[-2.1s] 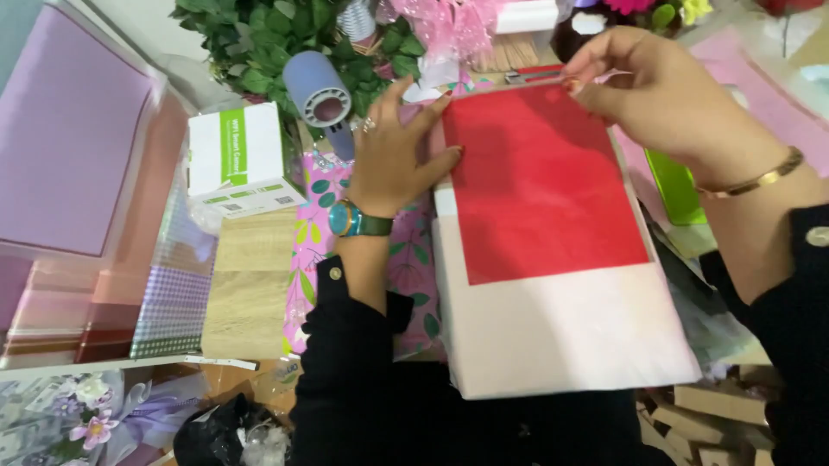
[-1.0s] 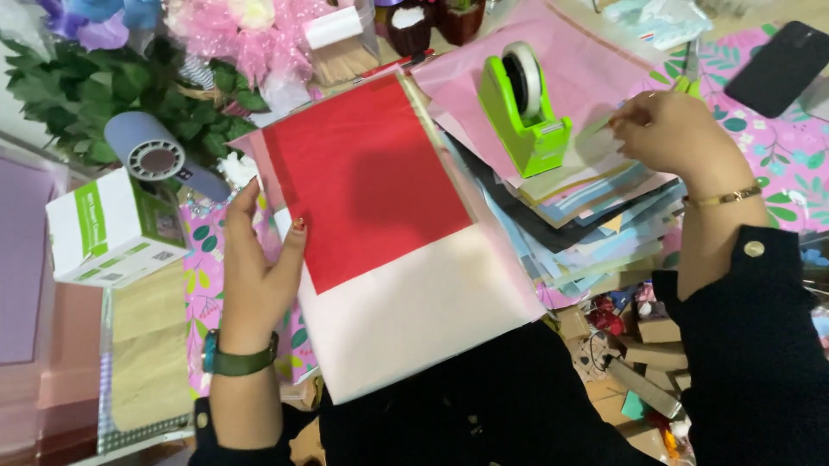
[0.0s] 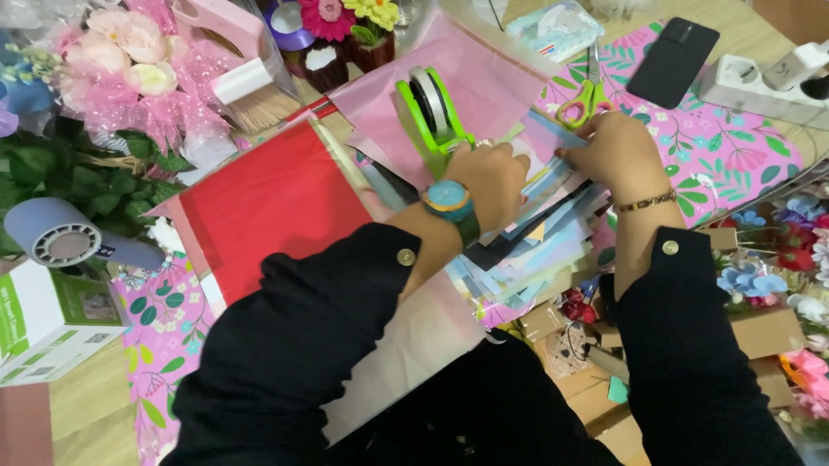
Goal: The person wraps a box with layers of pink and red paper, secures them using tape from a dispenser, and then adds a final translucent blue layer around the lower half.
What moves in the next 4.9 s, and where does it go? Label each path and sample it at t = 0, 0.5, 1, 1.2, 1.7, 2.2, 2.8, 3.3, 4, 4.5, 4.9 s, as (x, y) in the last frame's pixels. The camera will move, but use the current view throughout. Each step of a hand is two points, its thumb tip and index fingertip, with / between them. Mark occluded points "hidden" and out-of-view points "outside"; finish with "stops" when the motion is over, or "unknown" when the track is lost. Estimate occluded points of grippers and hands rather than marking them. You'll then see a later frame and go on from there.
blue paper sheet with tan border: (551, 149) (543, 141) (530, 135) (531, 149) (537, 135) (540, 138) (556, 144) (546, 81) (426, 119) (279, 164) (345, 200)
translucent sheet with white stripes: (538, 153) (538, 142) (526, 138) (526, 160) (532, 145) (537, 147) (561, 159) (564, 71) (467, 94) (386, 113) (433, 176)
teal paper sheet: hidden hidden hidden hidden (597, 152) (595, 160) (581, 165) (562, 173) (557, 188) stops
green tape dispenser: (434, 123) (434, 127) (432, 124) (422, 121) (421, 119) (419, 111) (412, 106) (344, 144) stops
left hand: (522, 203)/(515, 175) (506, 152)/(517, 159) (521, 189)/(512, 149) (494, 186)/(496, 152) (527, 192)/(511, 162) (463, 150)/(401, 94) (441, 150)/(397, 87) (544, 113)/(518, 42) unknown
right hand: (567, 156)/(579, 140) (556, 125)/(571, 117) (542, 168)/(552, 170) (553, 147)/(583, 179) (525, 198)/(556, 215) (525, 175)/(519, 191) (610, 181)/(584, 133) (597, 68)/(546, 54) (521, 185)/(527, 170) (487, 189)/(495, 176) (564, 29)/outside

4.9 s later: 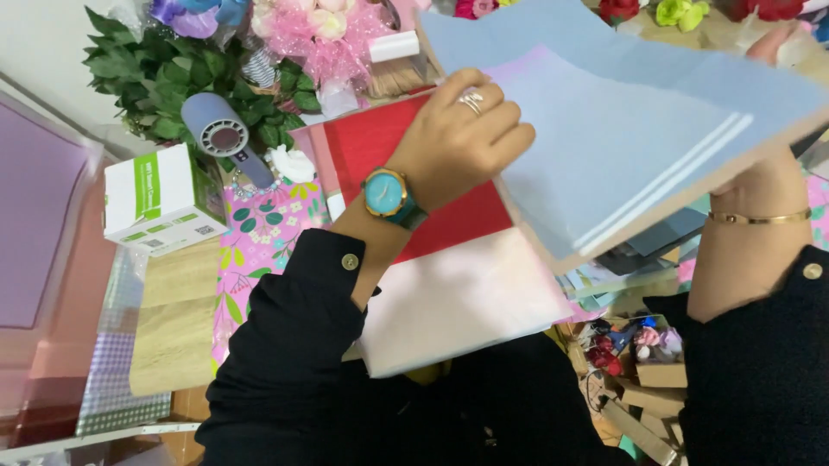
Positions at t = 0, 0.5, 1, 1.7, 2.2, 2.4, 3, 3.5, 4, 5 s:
box covered in red, pink and black paper: (434, 233) (434, 233) (434, 233) (434, 233) (434, 233) (434, 233) (433, 228) (444, 219) (399, 218) (417, 202)
blue paper sheet with tan border: (622, 104) (409, 111) (399, 70) (297, 69) (437, 175) (439, 170) (444, 194) (443, 183) (461, 178) hidden
translucent sheet with white stripes: (609, 142) (488, 163) (569, 111) (612, 168) (566, 162) stops
left hand: (503, 101)/(504, 135) (477, 168)/(479, 173) (406, 145)/(417, 132) (288, 113)/(282, 108) (398, 226)/(436, 211) (400, 242)/(439, 225) (335, 157)/(277, 138) (319, 155)/(316, 131) (323, 88)/(304, 56) (376, 79)/(300, 19)
right hand: (764, 45)/(725, 28) (540, 147)/(623, 26) (609, 70)/(611, 85) (674, 93)/(674, 104) (537, 175)/(516, 124) (542, 122)/(523, 118) (513, 174)/(515, 182) (516, 186)/(523, 195) (507, 198)/(503, 184) unknown

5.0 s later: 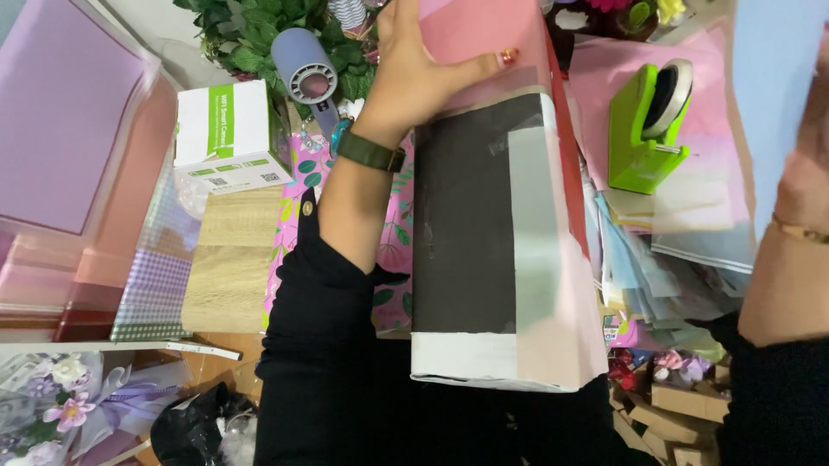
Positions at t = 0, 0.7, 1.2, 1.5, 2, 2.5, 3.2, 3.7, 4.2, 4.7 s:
box covered in red, pink and black paper: (499, 194) (541, 212) (479, 204) (483, 198) (498, 195) (514, 202) (503, 202) (518, 209) (522, 196) (527, 191)
blue paper sheet with tan border: hidden (491, 24) (689, 97) (584, 132) (556, 114) (599, 119) stops
left hand: (498, 53)/outside (435, 24)/(437, 2) (378, 36)/(379, 24) (371, 36)/(377, 33) (426, 16)/outside (458, 31)/(424, 6) (453, 37)/outside (486, 39)/(487, 11) (522, 31)/outside (494, 18)/outside

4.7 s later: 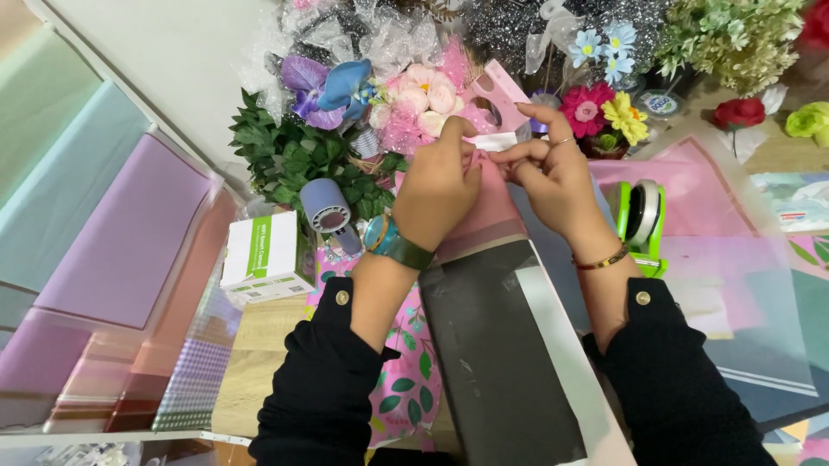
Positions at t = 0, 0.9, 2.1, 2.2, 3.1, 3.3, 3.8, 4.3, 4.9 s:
box covered in red, pink and black paper: (503, 324) (512, 321) (443, 332) (439, 338) (442, 343) (443, 352) (428, 359) (433, 350) (432, 359)
left hand: (478, 166)/(474, 137) (517, 213)/(495, 163) (296, 316)/(235, 282) (305, 354)/(249, 315) outside/(390, 456) outside/(386, 460) outside/(398, 459) (402, 456)/(383, 434) outside/(384, 441)
right hand: (519, 166)/(516, 112) (523, 161)/(546, 116) (399, 324)/(324, 154) (415, 324)/(318, 197) (457, 422)/(439, 393) (455, 427)/(454, 384) outside outside outside

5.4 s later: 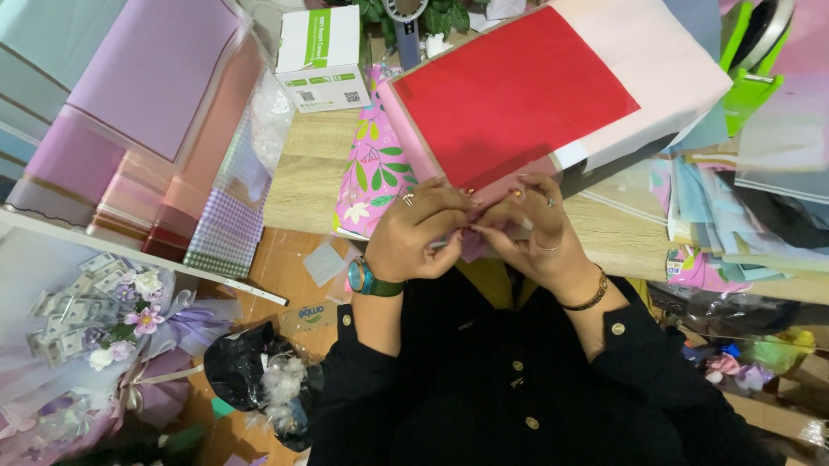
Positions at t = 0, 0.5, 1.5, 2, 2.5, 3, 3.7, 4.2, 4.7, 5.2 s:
box covered in red, pink and black paper: (547, 101) (549, 103) (550, 102) (550, 104) (550, 104) (542, 103) (517, 108) (517, 108) (517, 108) (535, 98)
left hand: (468, 230)/(469, 222) (468, 228)/(476, 218) (479, 217)/(465, 220) (477, 213)/(463, 217) (476, 213)/(462, 216) (500, 200)/(467, 211) (740, 85)/(747, 84) (744, 80)/(747, 88) (743, 89)/(758, 79) (585, 169)/(552, 107)
right hand: (474, 226)/(490, 212) (522, 221)/(523, 206) (492, 230)/(493, 226) (479, 220)/(490, 214) (505, 195)/(566, 169) (610, 161)/(642, 152) (764, 75)/(766, 87) (746, 110)/(754, 129) (762, 114)/(756, 124) (704, 128)/(705, 124)

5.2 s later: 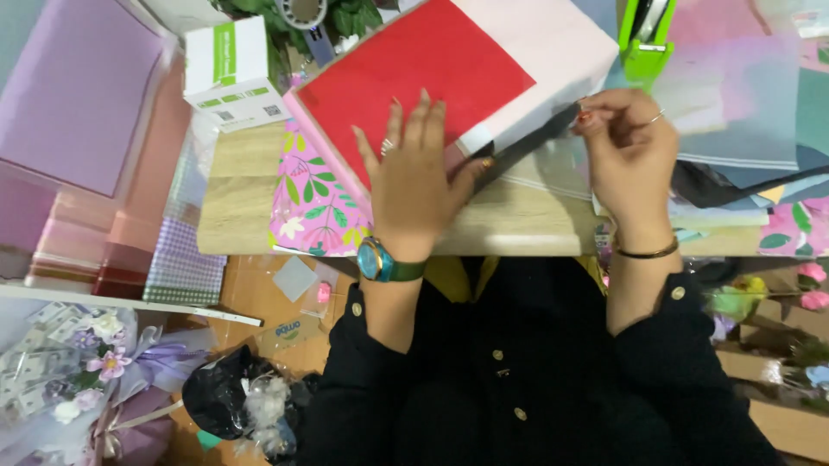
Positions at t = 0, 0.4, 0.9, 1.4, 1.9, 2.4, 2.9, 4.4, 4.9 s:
box covered in red, pink and black paper: (447, 91) (445, 96) (452, 97) (459, 93) (453, 93) (460, 94) (472, 96) (396, 17) (383, 19)
left hand: (488, 158)/(449, 101) (427, 209)/(416, 169) (412, 226)/(400, 185) (425, 208)/(408, 181) (413, 168)/(395, 167) (387, 233)/(395, 219) (453, 230)/(429, 171) (412, 139)/(374, 138) (392, 124)/(310, 117)
right hand: (591, 105)/(592, 101) (577, 114)/(575, 108) (459, 226)/(471, 181) (406, 261)/(427, 212) (411, 258)/(434, 210) (418, 257)/(424, 225) (465, 244)/(483, 208) (400, 117)/(370, 1) (376, 114)/(308, 19)

